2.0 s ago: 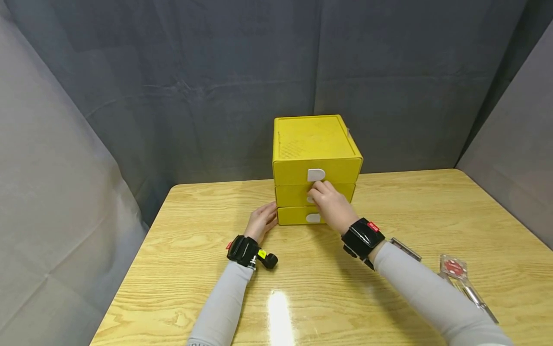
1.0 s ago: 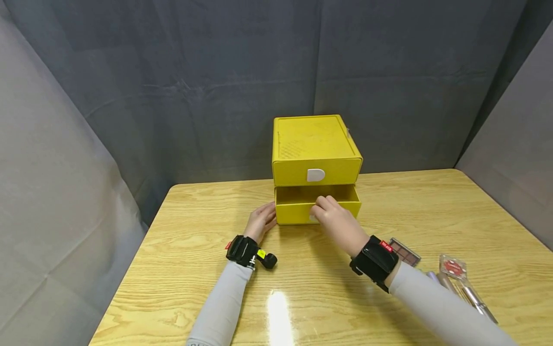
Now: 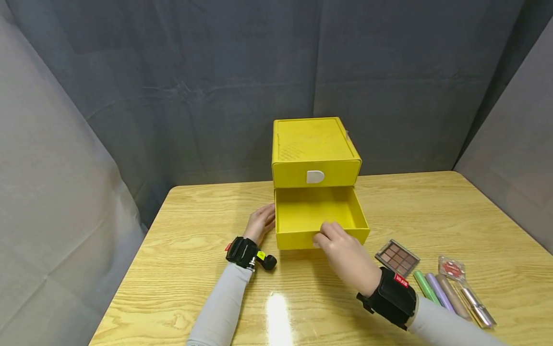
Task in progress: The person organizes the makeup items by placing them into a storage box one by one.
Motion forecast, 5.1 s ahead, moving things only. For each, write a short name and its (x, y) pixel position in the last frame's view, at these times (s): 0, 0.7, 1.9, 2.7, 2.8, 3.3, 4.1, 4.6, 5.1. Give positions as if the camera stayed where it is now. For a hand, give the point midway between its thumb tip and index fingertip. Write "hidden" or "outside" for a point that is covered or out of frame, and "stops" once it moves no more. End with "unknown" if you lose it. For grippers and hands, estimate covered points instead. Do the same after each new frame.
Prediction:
brown eyeshadow palette: (397, 259) (397, 259) (397, 259) (397, 259) (397, 259) (391, 258) (390, 258) (392, 242) (382, 199)
right hand: (320, 244) (319, 259) (316, 263) (378, 214) (376, 224) (382, 250) (385, 256) (387, 238) (374, 198)

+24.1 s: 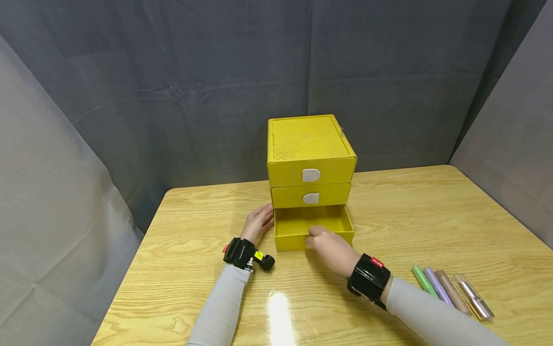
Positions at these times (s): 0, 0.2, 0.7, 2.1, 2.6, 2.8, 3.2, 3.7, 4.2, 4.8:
yellow drawer with white tab: (311, 228) (312, 230) (314, 240) (316, 249) stops
right hand: (313, 245) (314, 250) (316, 268) (318, 286) (319, 282) (344, 251) (394, 232) (412, 260) (410, 273) (414, 272)

